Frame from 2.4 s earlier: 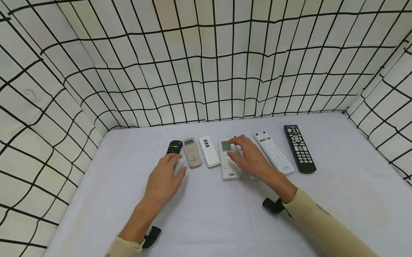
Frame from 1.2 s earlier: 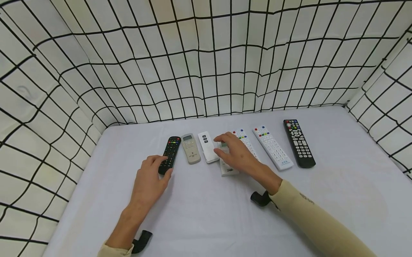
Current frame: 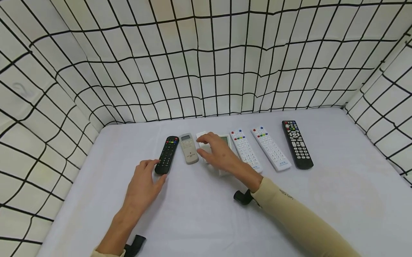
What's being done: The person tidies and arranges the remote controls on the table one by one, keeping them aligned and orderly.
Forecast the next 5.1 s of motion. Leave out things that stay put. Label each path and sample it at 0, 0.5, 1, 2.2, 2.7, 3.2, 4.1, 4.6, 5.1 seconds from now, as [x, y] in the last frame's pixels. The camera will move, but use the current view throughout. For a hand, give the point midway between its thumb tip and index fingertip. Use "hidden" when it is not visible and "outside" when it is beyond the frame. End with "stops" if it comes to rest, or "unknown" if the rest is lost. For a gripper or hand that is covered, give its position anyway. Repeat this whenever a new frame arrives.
right hand: [189, 145] [184, 145] [182, 142] [171, 139] [166, 139] [165, 140] [164, 139] [160, 137] [157, 141]

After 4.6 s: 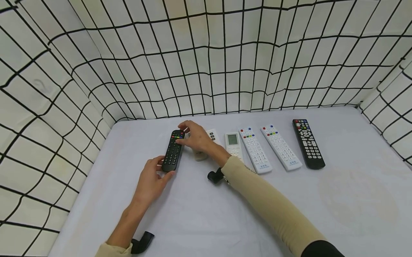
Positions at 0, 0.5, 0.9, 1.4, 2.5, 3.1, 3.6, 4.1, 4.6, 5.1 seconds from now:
small black remote control: [173, 151] [171, 154] [168, 158] [164, 161] stops
left hand: [161, 164] [160, 167] [158, 170] [154, 173] [151, 174] [151, 174] [152, 171] [162, 163] [173, 163] [180, 162]
right hand: [170, 134] [167, 138] [164, 142] [160, 144] [158, 145] [159, 146] [162, 142] [170, 132] [181, 127] [187, 125]

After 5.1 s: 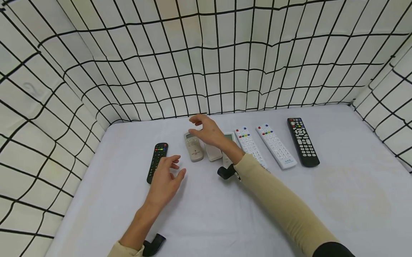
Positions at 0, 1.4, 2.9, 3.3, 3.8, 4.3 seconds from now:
left hand: [175, 163] [183, 157] [184, 154] [182, 152] [181, 154] [180, 156]
right hand: [182, 126] [183, 130] [185, 135] [184, 131] [184, 133] [183, 136]

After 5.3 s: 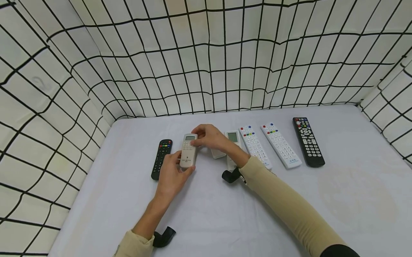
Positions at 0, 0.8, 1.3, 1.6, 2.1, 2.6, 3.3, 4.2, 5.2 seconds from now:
beige remote with small display: [189, 151] [186, 157] stops
left hand: [182, 160] [177, 166] [176, 168] [175, 168] [175, 168] [177, 167] [189, 158] [202, 155] [205, 153]
right hand: [184, 138] [180, 145] [180, 147] [180, 148] [180, 147] [182, 142] [197, 128] [206, 124] [205, 131]

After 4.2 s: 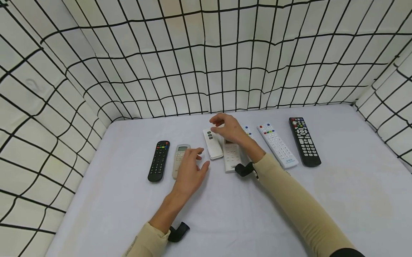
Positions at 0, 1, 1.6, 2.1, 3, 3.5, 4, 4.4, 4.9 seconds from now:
slim white remote with three dark buttons: [212, 144] [212, 144] [212, 144] [213, 143] [205, 148] [204, 153] [204, 155] stops
left hand: [199, 156] [202, 154] [202, 151] [203, 152] [198, 159] [198, 163] [197, 165] stops
right hand: [203, 125] [202, 132] [203, 133] [204, 131] [201, 137] [199, 141] [198, 143] stops

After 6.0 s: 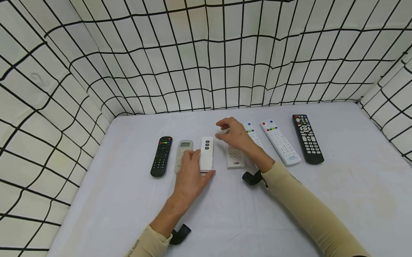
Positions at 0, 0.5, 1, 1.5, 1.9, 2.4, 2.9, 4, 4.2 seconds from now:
white air-conditioner remote with LCD screen: [234, 151] [234, 151] [234, 151] [234, 151] [234, 151] [234, 151] [235, 146] [225, 148] [225, 149]
left hand: [200, 161] [213, 157] [217, 155] [222, 157] [223, 158] [223, 157] [223, 156] [216, 160] [217, 161]
right hand: [209, 130] [216, 128] [221, 127] [222, 129] [222, 130] [223, 131] [223, 130] [220, 131] [220, 133]

